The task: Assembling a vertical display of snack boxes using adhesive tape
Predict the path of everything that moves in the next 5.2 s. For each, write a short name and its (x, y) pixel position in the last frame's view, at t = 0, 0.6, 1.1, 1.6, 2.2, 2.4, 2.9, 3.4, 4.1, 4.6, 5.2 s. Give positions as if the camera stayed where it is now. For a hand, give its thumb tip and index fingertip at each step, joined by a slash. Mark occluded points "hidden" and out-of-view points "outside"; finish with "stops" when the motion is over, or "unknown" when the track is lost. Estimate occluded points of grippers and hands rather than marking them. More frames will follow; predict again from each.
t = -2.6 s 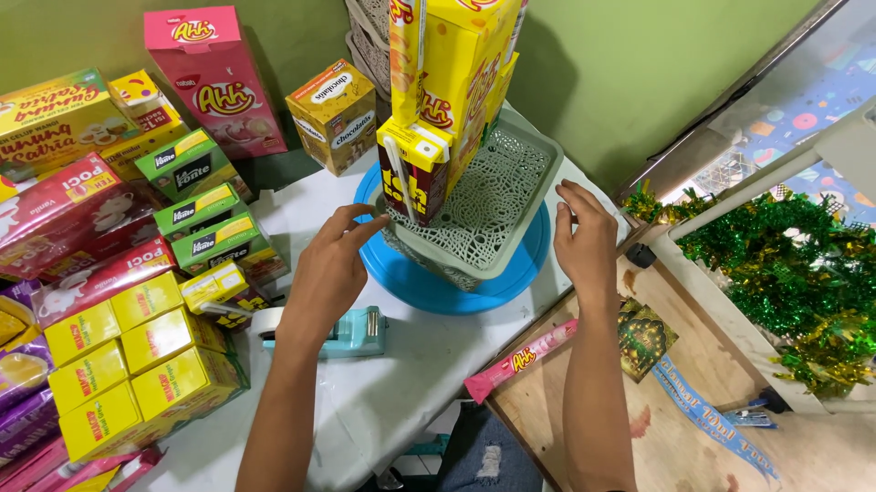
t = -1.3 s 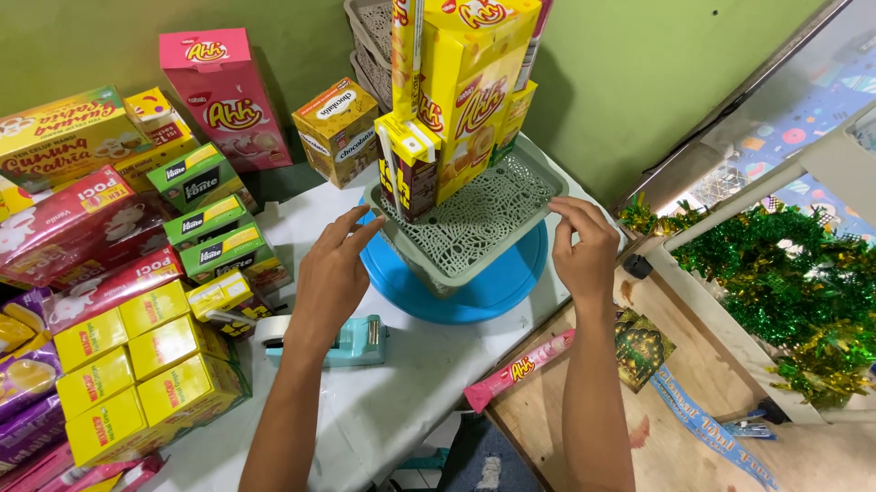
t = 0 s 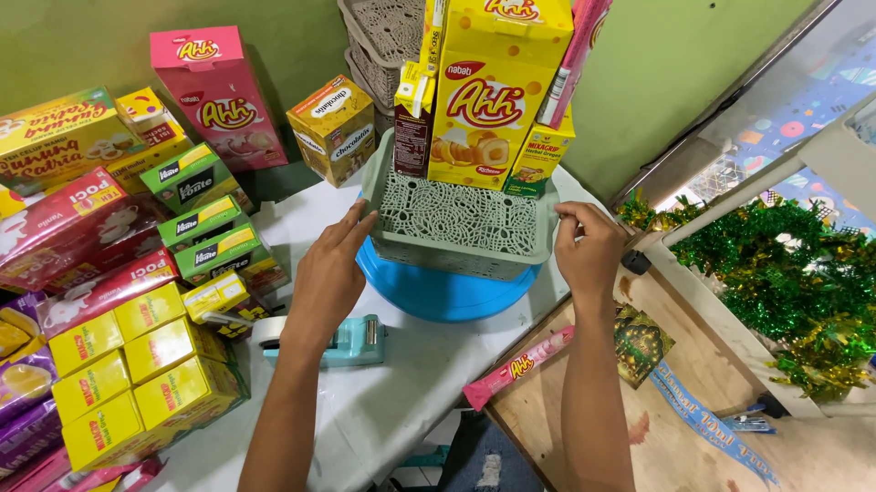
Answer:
pink Ahh snack stick packet: (520, 366) (520, 366) (520, 366) (520, 366) (520, 366) (520, 366) (520, 366) (520, 366) (520, 366) (527, 359) (474, 301)
left hand: (341, 259)/(375, 214) (339, 248)/(376, 222) (344, 255)/(381, 233) (348, 258)/(390, 246) (355, 257)/(397, 252) (354, 258)/(394, 252) (347, 256)/(383, 239) (399, 258)/(416, 250) (492, 377)/(476, 357) (479, 385)/(483, 358) (445, 303)/(462, 279)
right hand: (573, 215)/(553, 212) (576, 209)/(556, 197) (563, 211)/(542, 199) (555, 214)/(532, 201) (555, 218)/(534, 193) (556, 221)/(533, 198) (560, 217)/(531, 209) (571, 214)/(563, 203) (656, 245)/(644, 246) (642, 238)/(635, 233) (557, 247)/(547, 237)

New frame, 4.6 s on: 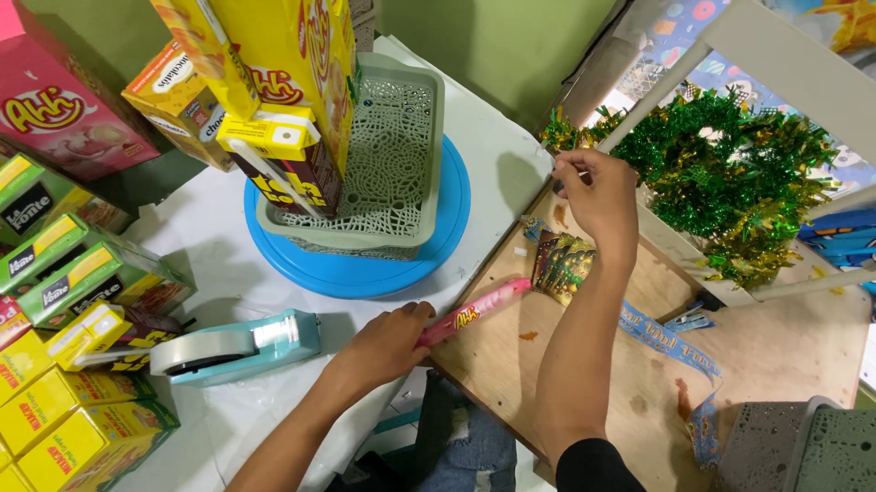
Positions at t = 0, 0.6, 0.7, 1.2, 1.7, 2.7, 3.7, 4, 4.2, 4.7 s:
pink Ahh snack stick packet: (471, 313) (376, 279) (338, 273) (289, 273) (300, 269) (314, 245) (311, 279) (318, 287) (323, 288) (325, 284)
left hand: (426, 351)/(427, 323) (340, 291)/(356, 259) (291, 284)/(302, 251) (217, 259)/(233, 232) (264, 260)/(251, 214) (315, 277)/(284, 220) (322, 296)/(295, 226) (328, 300)/(305, 228) (330, 299)/(320, 235) (327, 301)/(321, 234)
right hand: (562, 164)/(555, 160) (463, 196)/(450, 187) (429, 220)/(416, 207) (342, 308)/(327, 282) (338, 312)/(329, 287) (333, 298)/(350, 317) (330, 275)/(323, 274) (323, 276)/(318, 279) (329, 285)/(330, 272) (340, 274)/(349, 271)

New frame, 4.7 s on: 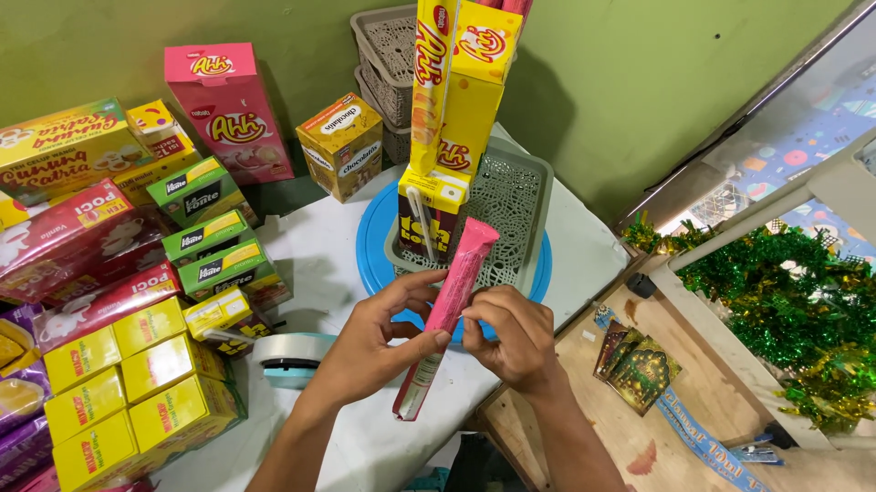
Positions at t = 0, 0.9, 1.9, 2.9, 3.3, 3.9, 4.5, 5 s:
right hand: (467, 313)/(470, 313) (459, 317)/(463, 311) (458, 317)/(460, 318) (457, 307)/(459, 312) (460, 313)/(455, 314) (460, 312)/(460, 324) (459, 318)/(454, 312) (460, 310)/(455, 322)

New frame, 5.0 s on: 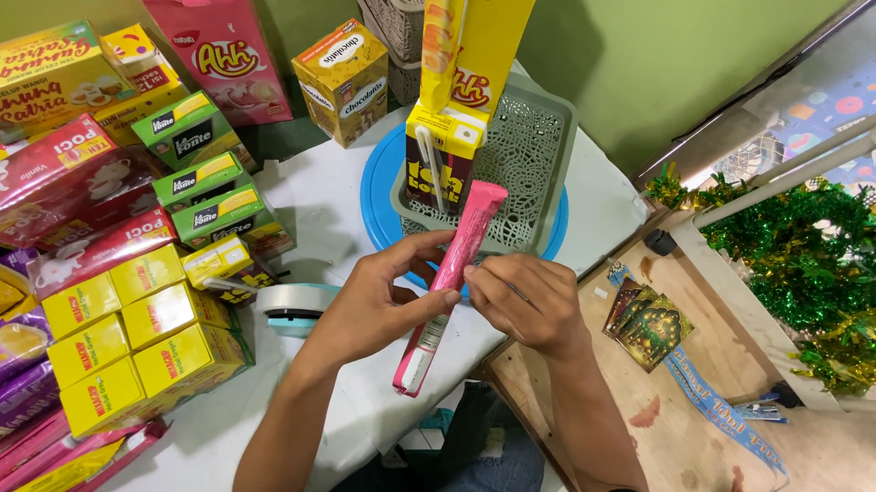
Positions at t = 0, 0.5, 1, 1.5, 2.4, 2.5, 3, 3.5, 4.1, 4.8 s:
pink Ahh snack stick packet: (448, 287) (453, 286) (448, 284) (450, 292) (460, 273) (462, 274) (464, 273) (446, 271) (427, 252) (439, 250)
small piece of clear tape: hidden hidden hidden hidden hidden hidden (501, 260) (526, 255) (545, 239) (526, 234)
left hand: (457, 299)/(458, 234) (457, 305)/(466, 238) (457, 298)/(460, 235) (459, 303)/(464, 240) (462, 300)/(470, 234) (462, 301)/(470, 234) (458, 299)/(468, 240) (440, 296)/(456, 242) (422, 274)/(427, 211) (430, 276)/(438, 215)
right hand: (473, 265)/(467, 278) (471, 272)/(472, 276) (469, 274)/(465, 273) (471, 269)/(469, 282) (487, 259)/(489, 272) (494, 258)/(496, 270) (507, 255)/(508, 260) (559, 237)/(552, 243) (542, 242)/(529, 223) (527, 231)/(517, 218)

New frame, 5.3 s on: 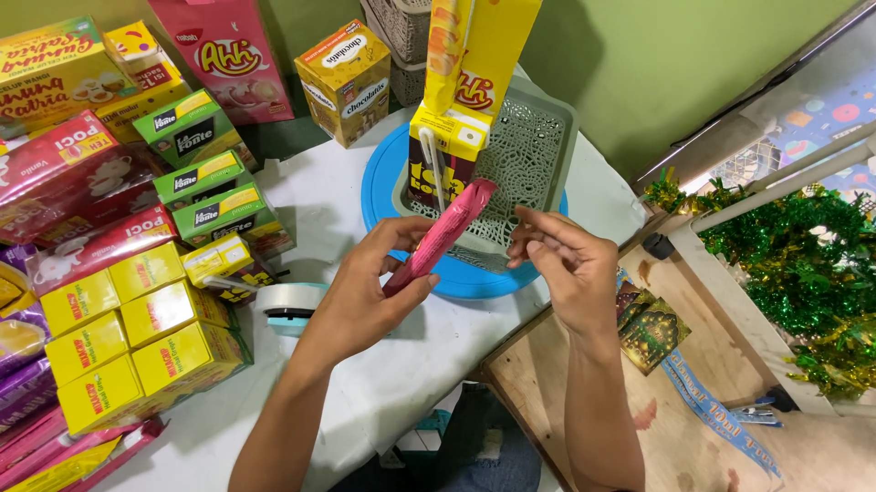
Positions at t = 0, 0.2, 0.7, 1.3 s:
pink Ahh snack stick packet: (428, 249) (426, 242) (422, 231) (403, 217)
left hand: (429, 279)/(437, 221) (426, 272)/(429, 221) (422, 268)/(416, 195) (414, 249)/(412, 209)

